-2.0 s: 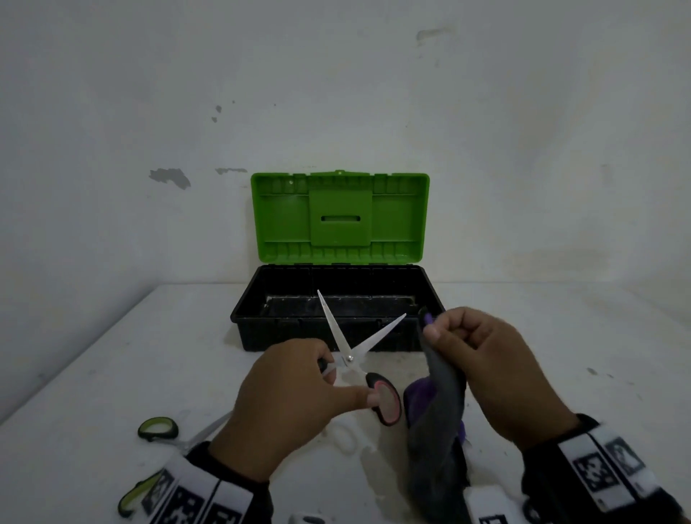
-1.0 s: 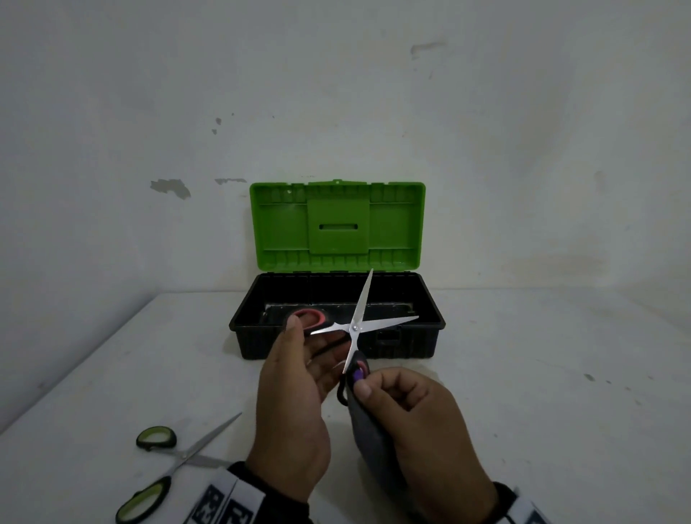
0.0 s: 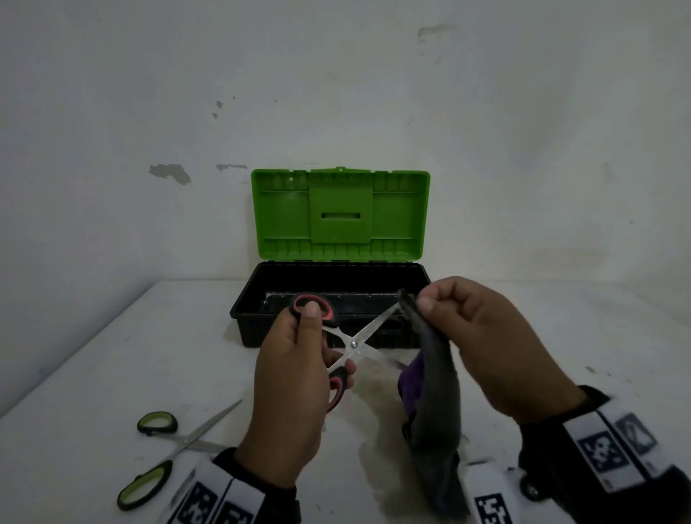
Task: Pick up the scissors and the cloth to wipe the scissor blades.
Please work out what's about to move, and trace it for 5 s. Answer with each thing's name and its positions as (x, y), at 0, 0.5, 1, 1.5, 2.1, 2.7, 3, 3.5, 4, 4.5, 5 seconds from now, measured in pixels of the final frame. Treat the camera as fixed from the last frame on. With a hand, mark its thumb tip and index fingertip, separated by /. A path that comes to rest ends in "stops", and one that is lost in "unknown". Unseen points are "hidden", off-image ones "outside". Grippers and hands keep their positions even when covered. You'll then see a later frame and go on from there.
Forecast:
red and black handled scissors: (354, 345) (342, 348) (344, 348) (351, 344) (347, 348) (349, 349) (346, 351) (345, 348) (343, 349) (337, 348) (352, 338)
grey and purple cloth: (432, 402) (414, 446) (415, 449) (409, 430) (404, 426) (408, 421) (407, 420) (412, 425) (418, 415) (432, 403) (388, 433)
left hand: (310, 302)/(335, 317) (308, 306)/(333, 322) (307, 306)/(334, 315) (311, 309)/(330, 319) (311, 315)/(327, 324) (314, 310)/(334, 322) (312, 313)/(332, 327) (309, 308)/(329, 327) (309, 309)/(328, 335) (308, 313)/(321, 330) (346, 348)/(342, 343)
right hand: (420, 301)/(416, 309) (352, 355)/(353, 341) (354, 351)/(351, 342) (365, 334)/(363, 331) (369, 329)/(370, 329) (382, 324)/(383, 325) (381, 325)/(384, 326) (378, 333)/(379, 334) (396, 317)/(397, 319) (434, 303)/(433, 308) (353, 338)/(354, 342)

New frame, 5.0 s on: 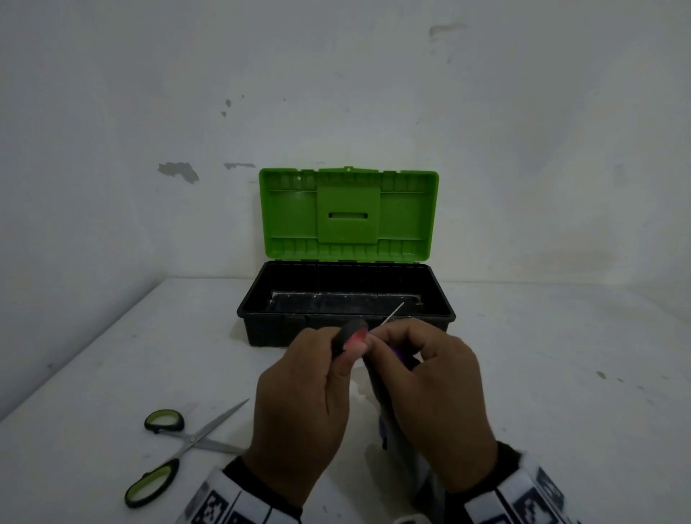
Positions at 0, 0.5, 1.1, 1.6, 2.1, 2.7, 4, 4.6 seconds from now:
red and black handled scissors: (362, 340) (363, 345) (361, 349) (369, 344) (366, 361) (359, 359) (355, 356) (349, 367)
grey and purple cloth: (397, 438) (409, 428) (411, 419) (421, 433) (430, 399) (432, 435) (420, 421) (422, 432)
left hand: (356, 351)/(352, 345) (355, 367)/(346, 355) (350, 368)/(341, 357) (360, 374)/(344, 359) (360, 373)/(349, 360) (323, 319)/(341, 326) (334, 317)/(345, 335) (332, 326)/(340, 342)
right hand: (362, 340)/(363, 345) (381, 322)/(387, 332) (391, 313)/(397, 325) (388, 320)/(395, 331) (420, 297)/(424, 318) (405, 362)/(402, 349) (400, 329)/(412, 338) (401, 335)/(411, 345)

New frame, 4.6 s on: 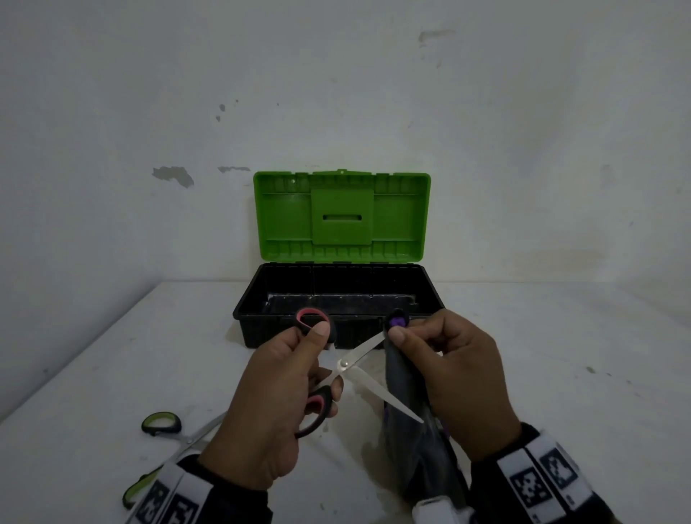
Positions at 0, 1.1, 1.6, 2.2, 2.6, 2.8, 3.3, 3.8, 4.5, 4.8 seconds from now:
red and black handled scissors: (343, 365) (357, 391) (356, 387) (362, 392) (357, 388) (327, 368) (346, 360) (351, 362) (305, 338) (308, 335)
grey and purple cloth: (416, 427) (401, 385) (391, 423) (405, 439) (431, 429) (454, 413) (385, 398) (372, 427) (423, 426) (452, 424)
left hand: (326, 325)/(335, 340) (350, 346)/(349, 368) (351, 340)/(353, 354) (363, 349)/(361, 364) (346, 344)/(351, 360) (312, 328)/(322, 342) (318, 327)/(331, 345) (322, 329)/(335, 339) (272, 313)/(293, 329) (272, 313)/(291, 320)
right hand: (395, 333)/(404, 343) (417, 295)/(424, 269) (390, 370)/(380, 363) (376, 388)/(377, 398) (417, 373)/(424, 389) (453, 346)/(454, 363) (400, 349)/(390, 355) (357, 367)/(369, 367) (424, 365)/(436, 369) (440, 373)/(445, 370)

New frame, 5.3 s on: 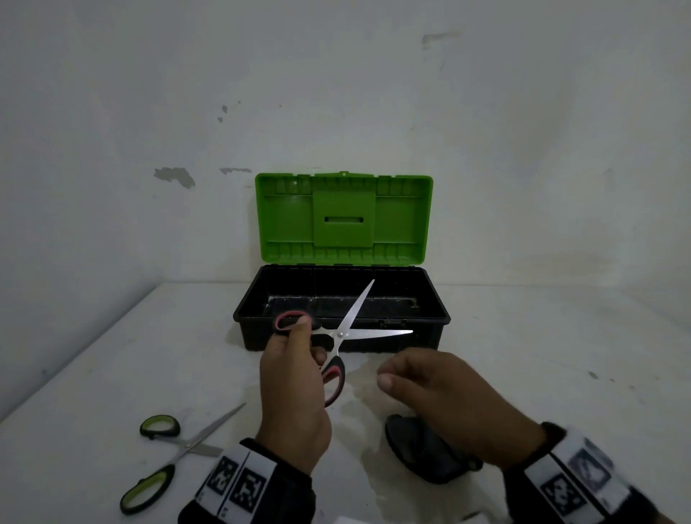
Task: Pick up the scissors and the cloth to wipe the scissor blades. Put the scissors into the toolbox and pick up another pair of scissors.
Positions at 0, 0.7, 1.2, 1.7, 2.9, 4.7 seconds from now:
red and black handled scissors: (340, 334) (372, 334) (361, 338) hidden hidden hidden
left hand: (305, 317)/(319, 321) (337, 353)/(343, 356) (337, 371)/(342, 372) unknown
right hand: (377, 376)/(378, 383) (381, 369)/(371, 383) (359, 373)/(356, 378) unknown

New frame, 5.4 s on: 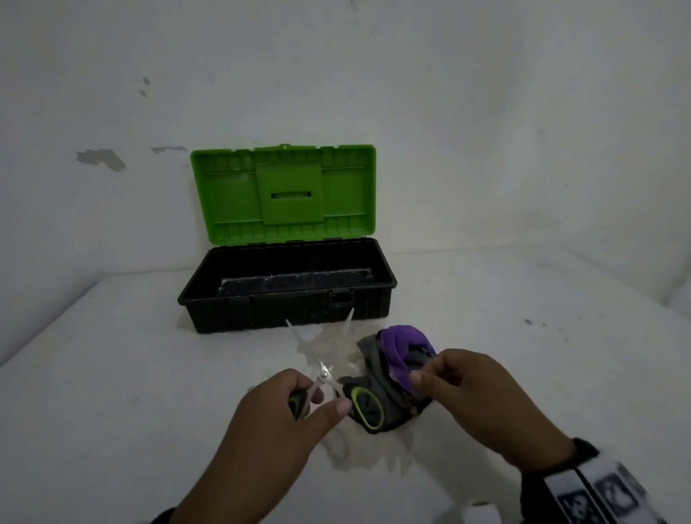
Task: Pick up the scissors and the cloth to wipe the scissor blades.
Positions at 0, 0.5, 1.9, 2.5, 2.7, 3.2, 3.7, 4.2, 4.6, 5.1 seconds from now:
green and black handled scissors: (325, 374) (312, 369) (328, 324) (324, 321) (320, 324) (324, 321) (324, 327) (323, 324) (317, 319) (329, 319)
grey and purple cloth: (395, 373) (388, 374) (369, 389) (363, 385) (360, 387) (365, 369) (372, 361) (367, 361) (391, 349) (370, 384)
left hand: (350, 391)/(323, 399) (338, 386)/(308, 392) (357, 354)/(324, 337) (351, 352)/(318, 340) (346, 352)/(316, 340) (347, 353)/(316, 340) (350, 358)/(317, 346) (348, 357)/(314, 346) (342, 349)/(307, 342) (352, 343)/(321, 339)
right hand: (411, 374)/(424, 389) (404, 385)/(423, 403) (344, 325)/(351, 323) (339, 300)/(351, 310) (330, 307)/(344, 317) (349, 292)/(359, 303) (361, 282)/(372, 298) (354, 286)/(367, 301) (398, 255)/(406, 270) (345, 315)/(364, 315)

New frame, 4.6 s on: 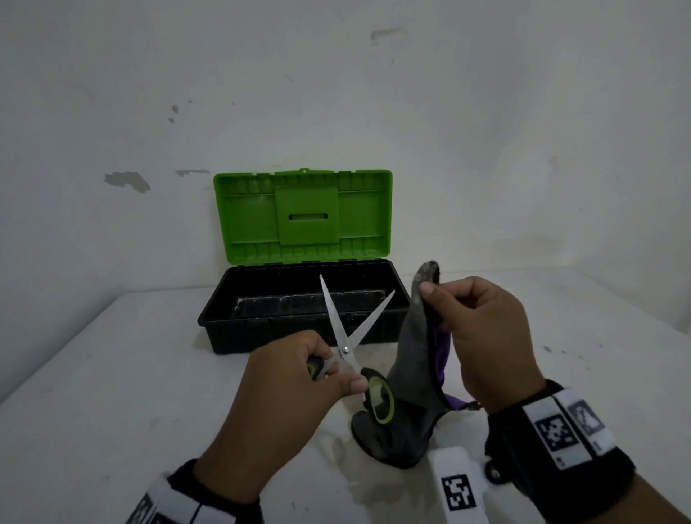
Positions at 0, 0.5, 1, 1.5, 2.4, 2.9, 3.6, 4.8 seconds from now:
green and black handled scissors: (345, 350) (357, 350) (355, 353) (356, 355) (356, 358) (355, 351) (350, 358) (351, 364)
grey and purple cloth: (413, 378) (393, 414) (394, 399) (407, 386) (406, 387) (402, 392) (398, 398) (410, 397)
left hand: (370, 382)/(336, 373) (381, 376)/(349, 370) (380, 379)/(355, 380) (381, 385)/(345, 381) (381, 390)/(343, 384) (375, 375)/(341, 372) (355, 397)/(330, 386) (365, 405)/(329, 385)
right hand: (424, 286)/(432, 301) (372, 345)/(390, 346) (374, 337)/(390, 344) (401, 310)/(413, 324) (396, 319)/(410, 335) (377, 319)/(396, 332) (367, 325)/(385, 341) (399, 318)/(416, 339)

